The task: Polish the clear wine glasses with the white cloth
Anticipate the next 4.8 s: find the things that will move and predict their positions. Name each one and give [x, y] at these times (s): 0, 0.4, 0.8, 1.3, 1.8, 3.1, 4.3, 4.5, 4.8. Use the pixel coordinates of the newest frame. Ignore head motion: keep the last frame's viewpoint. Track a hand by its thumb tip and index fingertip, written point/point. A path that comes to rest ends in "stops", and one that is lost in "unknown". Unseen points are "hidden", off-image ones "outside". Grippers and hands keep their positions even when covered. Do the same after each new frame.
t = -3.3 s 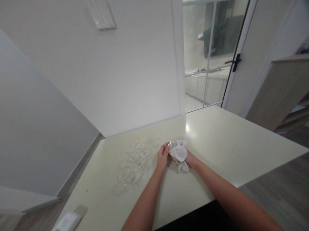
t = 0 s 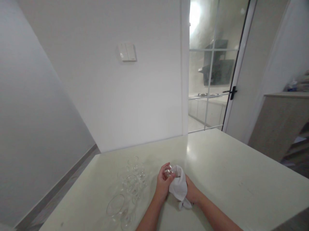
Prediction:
white cloth: [179, 188] [181, 177] [183, 179] [182, 180] [190, 170] [193, 168] [211, 148] [211, 158] [184, 178]
clear wine glass: [171, 171] [164, 170] [172, 175] [172, 174] [185, 170] [182, 167] [199, 150] stops
left hand: [174, 174]/[169, 165] [165, 169]/[157, 163] [177, 180]/[167, 166] [176, 179]/[164, 165] [186, 186]/[181, 169] [180, 180]/[179, 170] [186, 186]/[183, 172] [186, 184]/[183, 172] [179, 177]/[180, 173]
right hand: [173, 186]/[171, 173] [180, 170]/[175, 171] [176, 178]/[176, 171] [175, 180]/[176, 168] [184, 169]/[184, 166] [189, 161]/[188, 159] [204, 143]/[208, 146] [205, 151]/[205, 152] [176, 176]/[176, 168]

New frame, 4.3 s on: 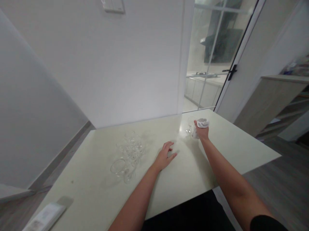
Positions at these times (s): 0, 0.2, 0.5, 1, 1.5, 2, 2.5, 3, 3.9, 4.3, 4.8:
white cloth: [201, 126] [200, 133] [175, 148] [175, 151] [174, 152] [172, 151] [171, 153] [172, 148] [180, 145] [175, 148] [177, 151]
clear wine glass: [138, 150] [138, 150] [138, 150] [138, 150] [138, 150] [141, 150] [150, 141] [164, 143] [164, 142] [166, 142] [169, 145]
left hand: [176, 154]/[175, 144] [176, 153]/[174, 144] [171, 148]/[172, 145] [156, 142]/[151, 140] [149, 149]/[148, 150] [147, 147]/[136, 148] [156, 142]/[149, 140] [169, 147]/[163, 142] [168, 148]/[161, 141] [171, 150]/[168, 142] [164, 146]/[162, 140]
right hand: [195, 121]/[198, 124] [195, 127]/[195, 128] [168, 147]/[168, 141] [172, 145]/[171, 142] [171, 145]/[170, 143] [169, 146]/[168, 144] [175, 140]/[171, 141] [174, 141]/[170, 140] [190, 136]/[171, 135] [173, 143]/[172, 141] [176, 140]/[173, 139]

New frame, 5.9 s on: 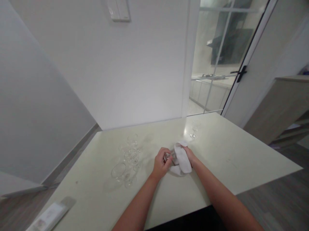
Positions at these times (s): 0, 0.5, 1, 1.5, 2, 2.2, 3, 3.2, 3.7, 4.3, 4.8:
white cloth: [182, 159] [179, 152] [179, 150] [180, 148] [181, 151] [179, 151] [178, 155] stops
clear wine glass: [172, 157] [170, 149] [172, 153] [169, 145] [172, 147] [171, 147] [172, 150] [172, 148] [173, 149] [173, 150] [170, 149]
left hand: [171, 156]/[170, 154] [156, 145]/[160, 150] [162, 148]/[165, 151] [155, 145]/[160, 149] [158, 145]/[162, 150] [156, 145]/[160, 149] [160, 147]/[161, 150] [160, 147]/[161, 151] [160, 147]/[161, 151] [160, 147]/[161, 151] [156, 146]/[159, 149]
right hand: [179, 144]/[178, 149] [189, 141]/[177, 144] unknown

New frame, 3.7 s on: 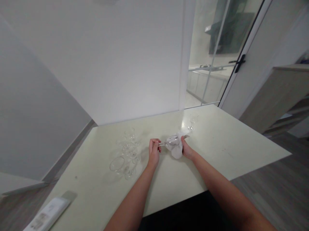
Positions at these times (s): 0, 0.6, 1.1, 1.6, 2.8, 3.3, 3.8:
white cloth: [177, 147] [179, 148] [177, 147] [178, 143] [173, 146] [173, 144] [179, 141]
clear wine glass: [170, 142] [170, 143] [167, 142] [167, 138] [167, 135] [167, 134] [173, 134]
left hand: [157, 141]/[159, 144] [157, 140]/[159, 144] [153, 139]/[157, 142] [151, 138]/[155, 142] [161, 139]/[164, 145] [160, 139]/[163, 144] [174, 148]/[174, 148]
right hand: [181, 135]/[170, 141] [182, 134]/[171, 138] [176, 136]/[170, 143] [183, 133]/[176, 133] [172, 147]/[169, 148] [169, 145]/[168, 145] [173, 141]/[171, 139]

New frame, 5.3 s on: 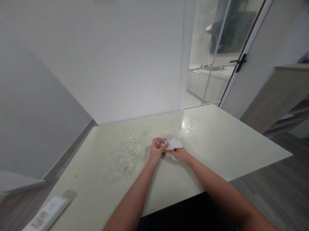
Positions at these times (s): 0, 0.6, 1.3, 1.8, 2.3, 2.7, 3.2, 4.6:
white cloth: [174, 146] [174, 146] [173, 152] [177, 144] [174, 144] [179, 142] [182, 140] [176, 153]
clear wine glass: [163, 142] [166, 137] [166, 143] [167, 143] [172, 148] [169, 147] [172, 146] [170, 143]
left hand: [167, 144]/[162, 139] [168, 145]/[165, 139] [164, 145]/[167, 139] [160, 140]/[163, 134] [174, 153]/[169, 139] [173, 154]/[164, 139] [175, 152]/[170, 139] [169, 145]/[169, 142]
right hand: [166, 151]/[164, 149] [170, 144]/[169, 144] [170, 146]/[168, 146] [178, 135]/[178, 136] [172, 141]/[169, 140] [177, 142]/[174, 141] [175, 142]/[175, 138] [170, 144]/[169, 139]

